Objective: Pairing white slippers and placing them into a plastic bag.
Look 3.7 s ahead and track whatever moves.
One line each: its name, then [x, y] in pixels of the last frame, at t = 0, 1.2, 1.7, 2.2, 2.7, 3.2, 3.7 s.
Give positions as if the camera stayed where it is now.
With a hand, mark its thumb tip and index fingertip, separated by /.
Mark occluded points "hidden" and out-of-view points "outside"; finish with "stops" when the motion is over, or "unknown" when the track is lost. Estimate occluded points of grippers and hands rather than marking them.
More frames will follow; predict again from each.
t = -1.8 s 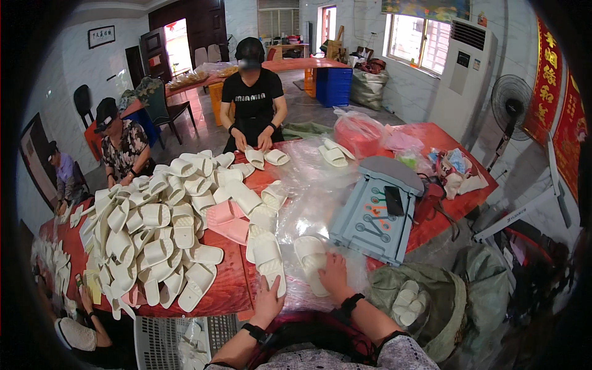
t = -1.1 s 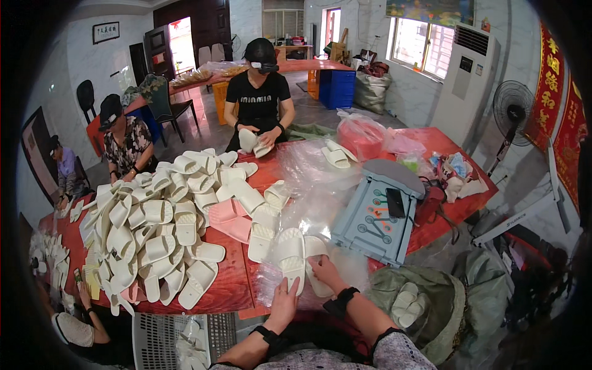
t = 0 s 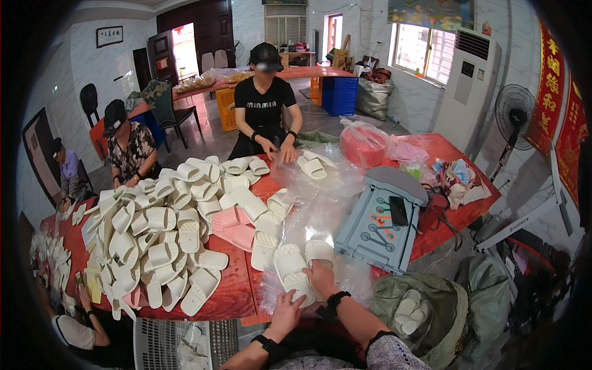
white slipper: [294, 274] [339, 294] [340, 296] [334, 298] [334, 298] [341, 295] [338, 291]
white slipper: [320, 262] [363, 289] [363, 291] [360, 288] stops
clear plastic bag: [313, 257] [313, 257] [310, 264] [312, 260] [318, 255] [329, 260] [307, 273]
left hand: [300, 310]/[305, 296] [303, 286]/[310, 276] [306, 289]/[306, 277] [300, 279]/[305, 274] [310, 260]/[309, 258] [304, 262]/[303, 260] [258, 275]/[250, 267]
right hand: [303, 270]/[312, 265] [353, 289]/[356, 293] [354, 292]/[356, 296] [347, 293]/[352, 299] [348, 294]/[352, 300] [356, 293]/[358, 299] [355, 291]/[356, 294]

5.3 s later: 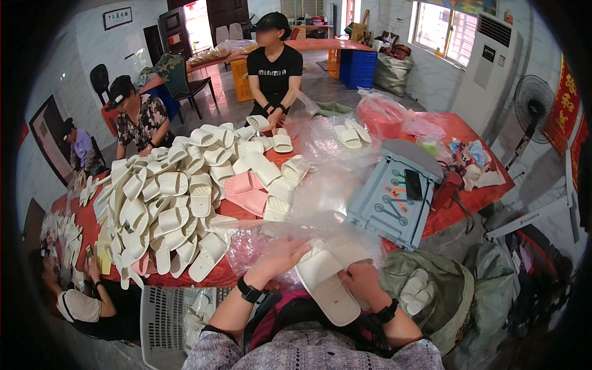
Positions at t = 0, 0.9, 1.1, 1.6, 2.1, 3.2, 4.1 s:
white slipper: [326, 282] [336, 284] [338, 284] [334, 281] [317, 262] [304, 234] [269, 253]
white slipper: [355, 261] [361, 260] [364, 263] [359, 257] [347, 249] [334, 238] [301, 258]
clear plastic bag: [296, 245] [318, 244] [328, 244] [326, 238] [326, 239] [318, 235] [271, 259]
left hand: [308, 248]/[308, 238] [336, 256]/[336, 249] [315, 233]/[306, 216] [333, 265]/[339, 241] [350, 267]/[363, 258] [293, 258]/[281, 247] [281, 289]/[286, 285]
right hand: [339, 272]/[350, 276] [344, 273]/[355, 276] [345, 274]/[356, 276] [343, 269]/[353, 273] [335, 262]/[335, 255] [324, 304]/[319, 302] [331, 269]/[329, 264]

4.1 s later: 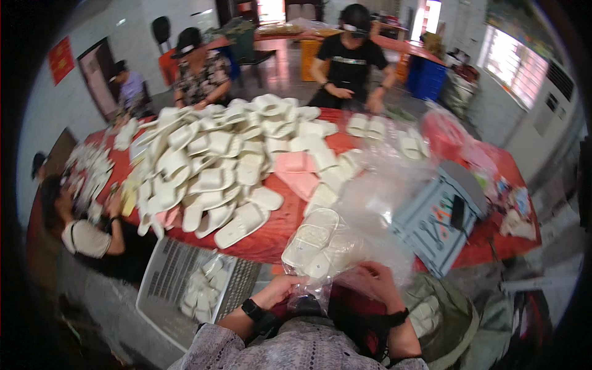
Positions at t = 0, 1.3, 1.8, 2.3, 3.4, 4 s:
white slipper: [308, 240] [197, 286] stops
white slipper: [337, 253] [212, 293] stops
clear plastic bag: [321, 253] [205, 287] stops
white slipper: [321, 201] [321, 201] [321, 195] [333, 134] [409, 234] [338, 244]
white slipper: [241, 225] [236, 226] [255, 231] stops
left hand: [305, 279]/[310, 276] [257, 231]/[250, 224] [313, 211]/[303, 205] [299, 157]/[306, 154] [303, 263]/[308, 262] [321, 279]/[325, 278]
right hand: [360, 272]/[360, 267] [367, 262]/[372, 253] [365, 264]/[370, 254] [366, 263]/[372, 255] [407, 252]/[404, 247] [349, 270]/[345, 262]

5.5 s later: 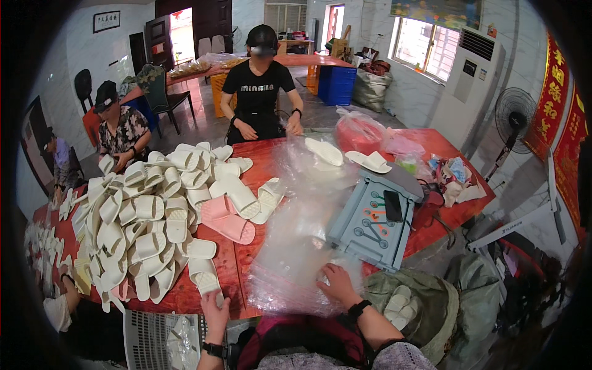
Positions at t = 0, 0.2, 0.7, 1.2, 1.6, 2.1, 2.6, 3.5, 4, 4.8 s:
white slipper: [205, 279] [203, 279] [205, 276] [222, 242] [300, 252] [313, 271] [328, 254] [322, 264] [328, 268] [356, 278]
white slipper: hidden hidden hidden hidden [264, 241] [292, 275] [282, 268] [293, 269] [306, 283] [329, 288]
left hand: [227, 301]/[218, 292] [221, 296]/[201, 283] [230, 295]/[203, 282] [246, 276]/[222, 249] [308, 300]/[291, 262] [300, 289]/[293, 276] [292, 282]/[289, 273] [291, 278]/[280, 268] [272, 260]/[263, 249] [245, 294]/[246, 297]
right hand: [318, 284]/[322, 269] [317, 285]/[322, 270] [321, 283]/[326, 268] [323, 282]/[327, 267] [313, 271]/[308, 257] [323, 279]/[317, 266] [336, 261]/[337, 249] [305, 265]/[315, 261] [319, 273]/[325, 275] [343, 280]/[348, 282]

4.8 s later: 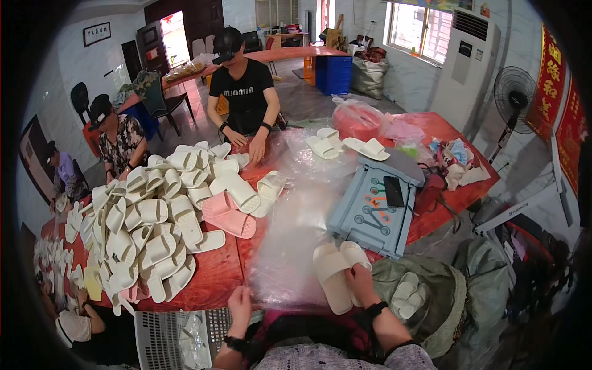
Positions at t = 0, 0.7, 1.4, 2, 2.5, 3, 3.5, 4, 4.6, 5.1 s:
white slipper: [357, 266] [340, 261] [341, 266] [337, 269] [326, 254] [329, 250] [321, 247] stops
white slipper: [332, 277] [319, 280] [322, 284] [320, 292] [304, 276] [300, 259] [292, 256] stops
clear plastic bag: [291, 259] [296, 240] [302, 249] [302, 252] [302, 259] [305, 263] [301, 271] stops
left hand: [248, 288]/[249, 291] [273, 287]/[263, 275] [292, 279]/[290, 264] [293, 265]/[296, 255] [301, 279]/[310, 263] [318, 298]/[333, 283] [292, 309]/[299, 294] [292, 289]/[277, 276] [275, 300]/[271, 288] [278, 299]/[272, 291]
right hand: [346, 269]/[351, 271] [327, 271]/[335, 270] [333, 273]/[336, 270] [329, 281]/[336, 279] [315, 266]/[323, 268] [317, 262]/[322, 263] [301, 280]/[304, 267] [344, 279]/[338, 275] [385, 206]/[400, 197] [387, 211]/[401, 209]

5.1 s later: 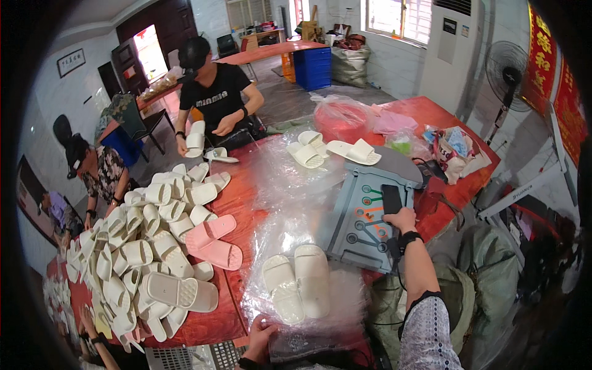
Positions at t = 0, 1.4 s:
clear plastic bag: [301, 296] [280, 324]
black smartphone: [391, 201] [348, 231]
left hand: [276, 326]/[270, 318] [230, 337]/[209, 298]
right hand: [384, 219]/[400, 214] [355, 252]/[368, 230]

